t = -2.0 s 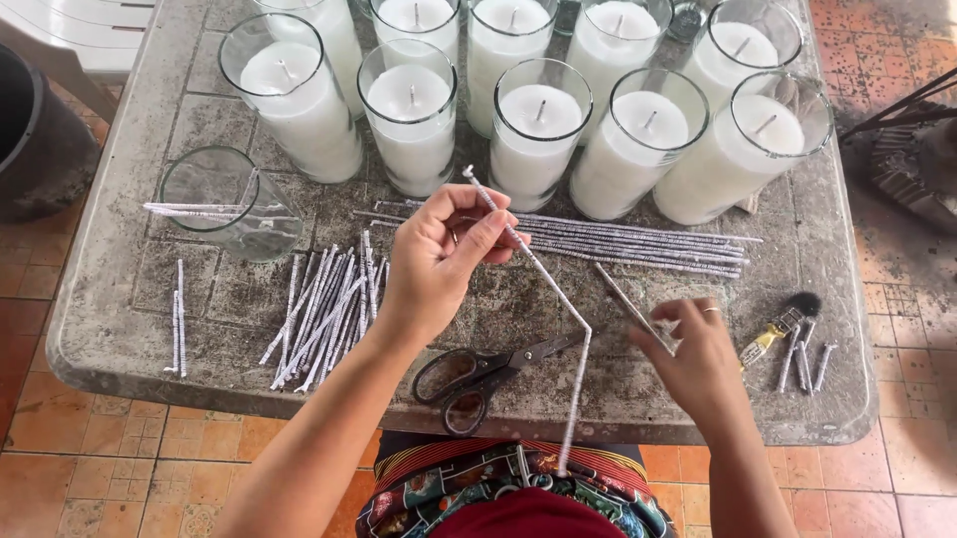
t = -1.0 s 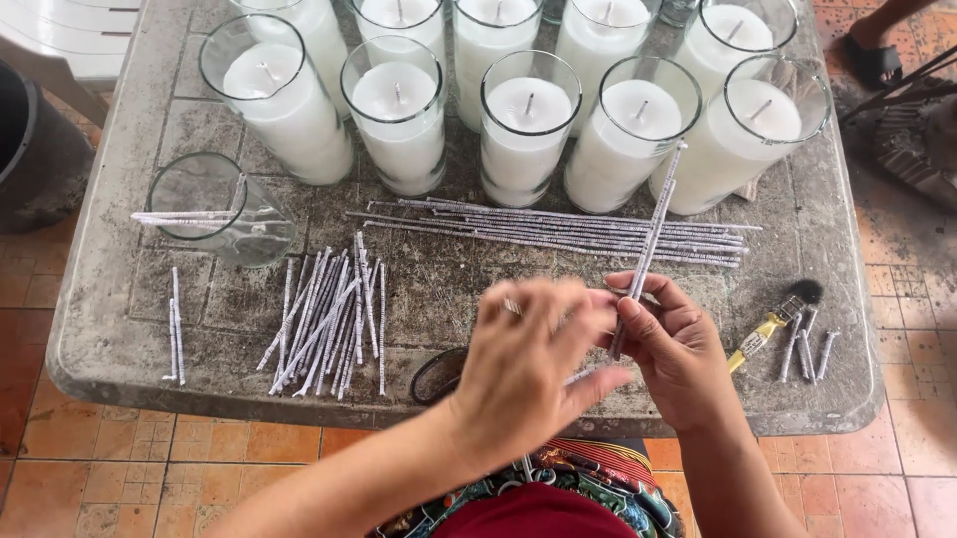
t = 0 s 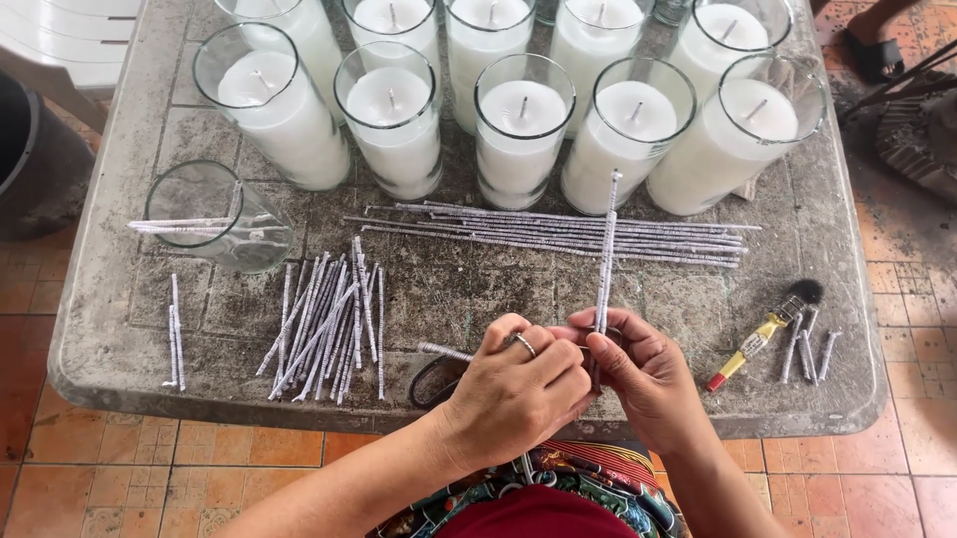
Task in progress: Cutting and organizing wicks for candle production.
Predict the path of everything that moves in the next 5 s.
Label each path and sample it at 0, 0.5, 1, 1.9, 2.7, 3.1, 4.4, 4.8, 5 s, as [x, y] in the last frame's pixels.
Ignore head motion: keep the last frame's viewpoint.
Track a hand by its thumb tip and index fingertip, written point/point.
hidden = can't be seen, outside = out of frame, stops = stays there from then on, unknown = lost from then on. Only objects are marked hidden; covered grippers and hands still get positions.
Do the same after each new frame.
black-handled scissors: [437, 383] [437, 383] [437, 383] [437, 383] [437, 383] [437, 383] [470, 394] [463, 388] [462, 388]
bent white wick: [601, 314] [593, 325] [561, 391] [554, 395] [570, 350] [575, 347] [542, 315] [541, 326] [536, 341]
short straight white wick: [606, 284] [597, 292] [546, 367] [539, 375] [640, 275] stops
left hand: [593, 365]/[569, 385] [595, 397]/[571, 394] [517, 318]/[508, 320] [507, 324]/[494, 331] [518, 328]/[508, 333] [516, 322]/[502, 323] [483, 429]/[485, 415] [474, 435]/[490, 435] [474, 434]/[494, 425]
right hand: [592, 342]/[575, 320] [587, 356]/[568, 332] [571, 423]/[545, 405] [567, 428]/[540, 412] [561, 353]/[557, 299] [529, 335]/[514, 312] [558, 343]/[559, 331] [557, 352]/[558, 340] [562, 365]/[565, 350]

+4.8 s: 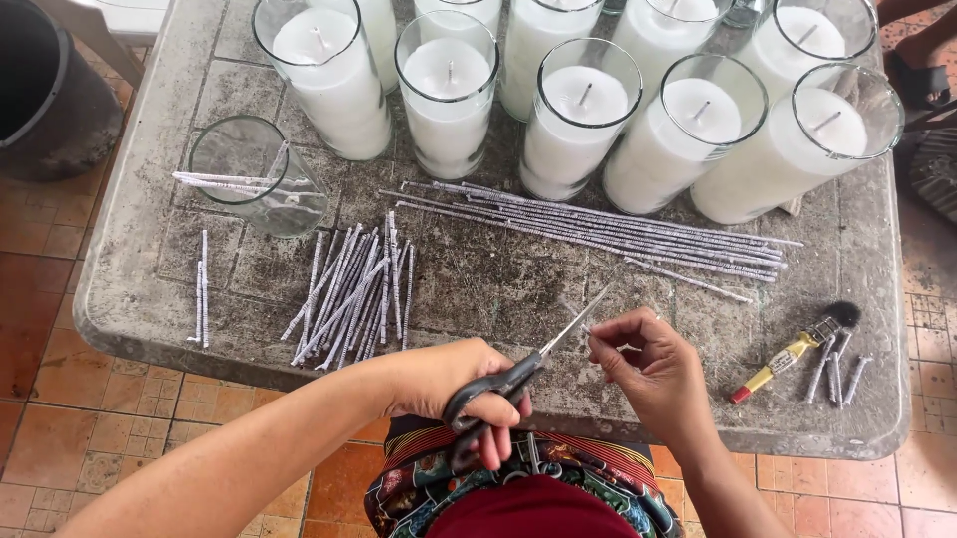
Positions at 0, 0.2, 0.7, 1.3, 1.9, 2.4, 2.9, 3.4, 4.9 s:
black-handled scissors: [516, 377] [513, 377] [504, 327] [486, 357] [547, 404] [551, 391] [492, 322] [475, 294] [475, 294]
bent white wick: [580, 321] [576, 337] [563, 383] [680, 270] [625, 318] [621, 353] [628, 359] [582, 380] [533, 286]
cut white wick piece: hidden hidden hidden hidden hidden [595, 354] [592, 358] [552, 394] [529, 288]
left hand: [506, 424]/[521, 426] [508, 423]/[524, 416] [534, 375]/[541, 349] [485, 405]/[522, 348] [519, 450]/[553, 427] [540, 450]/[574, 432] [476, 366]/[472, 314] [511, 312]/[559, 277] [515, 359]/[518, 359]
right hand: [592, 350]/[594, 338] [596, 364]/[600, 348] [585, 408]/[587, 372] [692, 298]/[688, 301] [632, 334]/[621, 339] [615, 339]/[594, 346] [632, 309]/[612, 332] [576, 344]/[562, 366] [548, 270]/[543, 231]

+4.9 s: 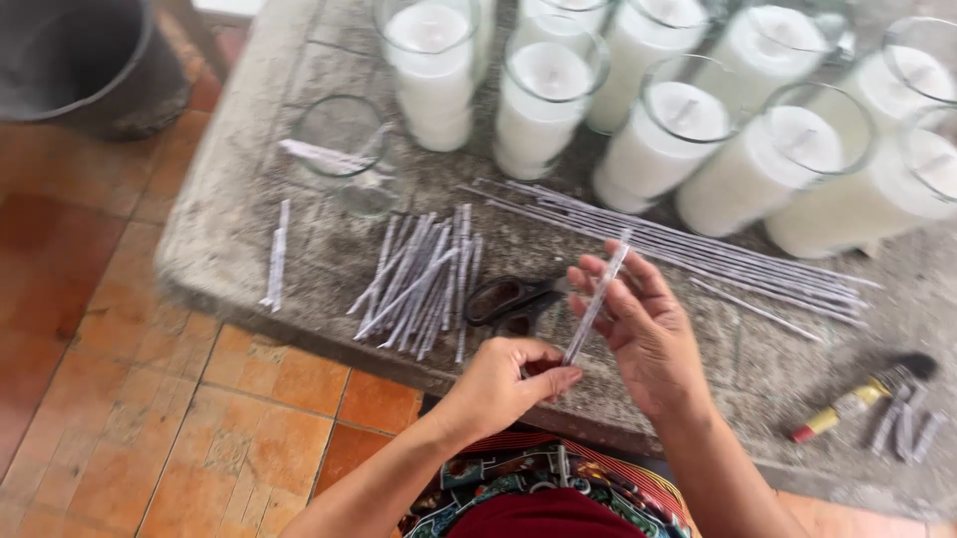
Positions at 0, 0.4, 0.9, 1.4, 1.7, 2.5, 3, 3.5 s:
bent white wick: [597, 302] [380, 291] hidden hidden hidden hidden hidden hidden
cut white wick piece: [592, 303] [378, 296] hidden hidden hidden hidden hidden hidden
left hand: [571, 371]/[572, 372] [397, 314]/[371, 285] [586, 371]/[569, 372] [664, 410]/[661, 402] [703, 434]/[713, 434] [612, 514]/[618, 518] [595, 511]/[599, 508] [618, 379]/[629, 393]
right hand: [615, 288]/[610, 249] [616, 296]/[612, 285] [593, 385]/[591, 364] [664, 420]/[661, 416] [691, 442]/[691, 443] [642, 530]/outside [589, 390]/[602, 379] [715, 370]/[721, 364]

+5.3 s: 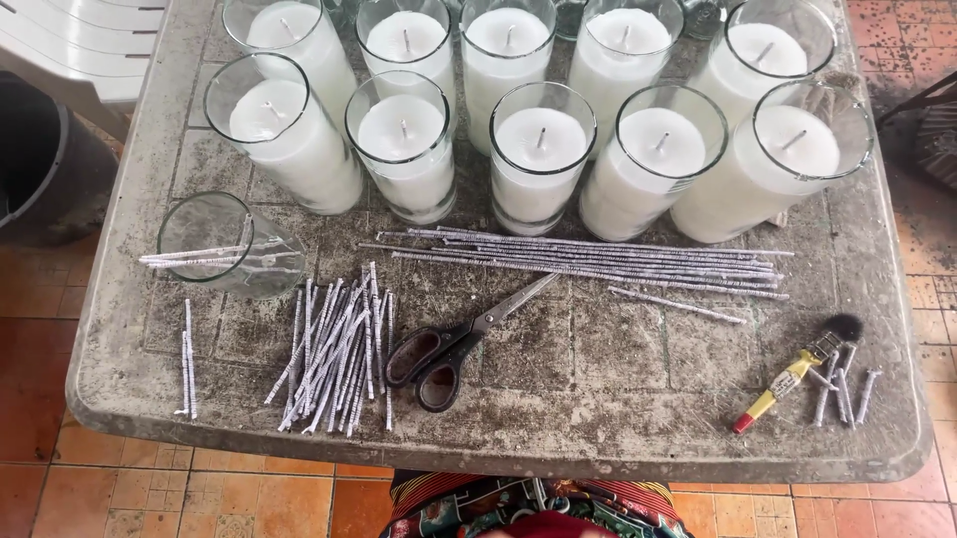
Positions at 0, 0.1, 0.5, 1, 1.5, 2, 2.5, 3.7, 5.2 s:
short straight white wick: [676, 305] [676, 305] [662, 292] [723, 306] [691, 315] [582, 315] [651, 290] [545, 414] [654, 306]
long straight white wick: hidden hidden hidden [579, 237] [600, 198] [551, 203] [665, 179] [410, 253] [440, 317]

